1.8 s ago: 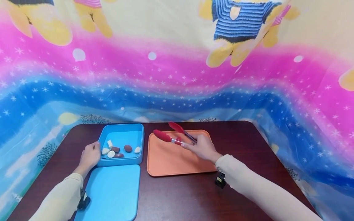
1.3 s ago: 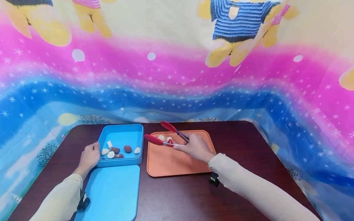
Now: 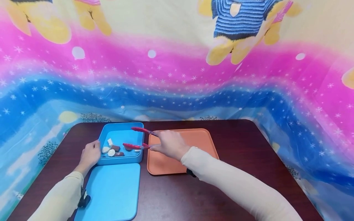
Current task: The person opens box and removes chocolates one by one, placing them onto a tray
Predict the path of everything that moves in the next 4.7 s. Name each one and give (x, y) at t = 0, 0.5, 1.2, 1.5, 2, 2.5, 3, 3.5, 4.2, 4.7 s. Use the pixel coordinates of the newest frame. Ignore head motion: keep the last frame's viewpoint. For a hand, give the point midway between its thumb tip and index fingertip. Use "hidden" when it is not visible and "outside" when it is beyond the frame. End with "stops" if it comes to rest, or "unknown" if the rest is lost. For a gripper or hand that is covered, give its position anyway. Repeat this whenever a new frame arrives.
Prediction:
red-tipped metal tongs: (146, 139) (139, 145) (138, 147) (137, 145) (150, 141) (180, 147) (191, 150) (192, 150) (200, 146) (194, 137)
oval brown chocolate: (128, 148) (128, 148) (128, 147) (124, 145) (133, 139) (165, 143) (173, 146) (173, 146) (179, 142) (179, 142)
right hand: (152, 143) (147, 151) (144, 152) (145, 151) (157, 147) (187, 152) (197, 154) (199, 154) (206, 150) (201, 144)

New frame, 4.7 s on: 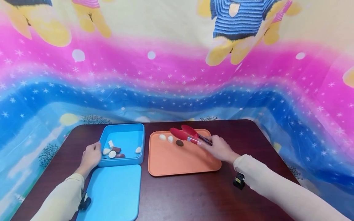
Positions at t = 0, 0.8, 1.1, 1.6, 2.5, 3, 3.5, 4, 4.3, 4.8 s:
red-tipped metal tongs: (194, 138) (151, 137) (144, 137) (135, 144) (131, 148) (131, 147) (133, 146) (136, 145) (139, 144) (145, 143)
rectangular brown chocolate: (117, 149) (117, 149) (117, 149) (117, 149) (116, 148) (116, 147) (118, 145) (119, 143) (122, 142) (126, 139)
right hand: (201, 145) (159, 141) (152, 139) (142, 147) (139, 151) (138, 150) (140, 150) (143, 150) (147, 149) (154, 148)

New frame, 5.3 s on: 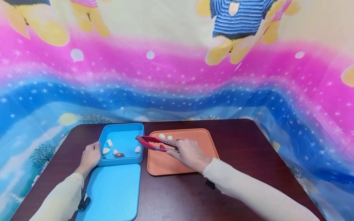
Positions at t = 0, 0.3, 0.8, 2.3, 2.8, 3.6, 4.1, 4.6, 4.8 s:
red-tipped metal tongs: (159, 144) (171, 147) (189, 152) (197, 151) (197, 151) (194, 149) (193, 151) (190, 145) (186, 142)
rectangular brown chocolate: (139, 138) (149, 140) (167, 145) (175, 145) (176, 144) (176, 142) (173, 148) stops
right hand: (167, 147) (179, 151) (194, 157) (205, 157) (204, 156) (200, 154) (200, 157) (198, 153) (195, 152)

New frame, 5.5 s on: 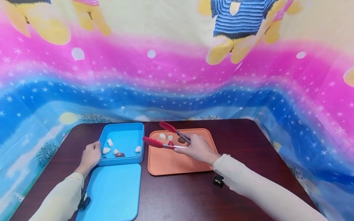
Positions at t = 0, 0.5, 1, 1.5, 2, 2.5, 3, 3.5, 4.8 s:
red-tipped metal tongs: (170, 140) (157, 140) (146, 140) (136, 144) (131, 147) (131, 150) (133, 146) (141, 144) (189, 147)
right hand: (179, 147) (165, 147) (155, 147) (144, 149) (139, 153) (136, 156) (140, 153) (148, 149) (196, 153)

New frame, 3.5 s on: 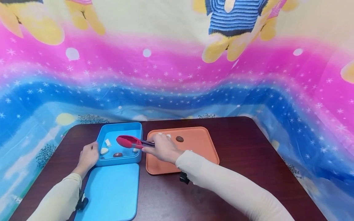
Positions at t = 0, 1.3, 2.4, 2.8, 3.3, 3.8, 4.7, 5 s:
red-tipped metal tongs: (138, 144) (186, 147) (204, 148) (199, 137) (176, 137) (158, 136) (144, 135) (140, 138)
right hand: (145, 149) (193, 152) (211, 152) (207, 144) (185, 144) (168, 143) (153, 136) (146, 139)

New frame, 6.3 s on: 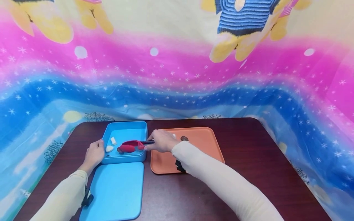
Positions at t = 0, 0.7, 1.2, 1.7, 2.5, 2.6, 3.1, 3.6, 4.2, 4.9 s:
red-tipped metal tongs: (139, 145) (145, 142) (154, 140) (171, 141) (202, 142) (207, 142) (215, 142) (213, 144) (214, 140) (212, 144)
oval brown chocolate: (121, 150) (125, 142) (132, 137) (148, 136) (179, 134) (184, 134) (196, 134) (195, 136) stops
right hand: (147, 149) (154, 146) (163, 144) (179, 145) (211, 147) (214, 147) (222, 146) (222, 149) (222, 145) (221, 148)

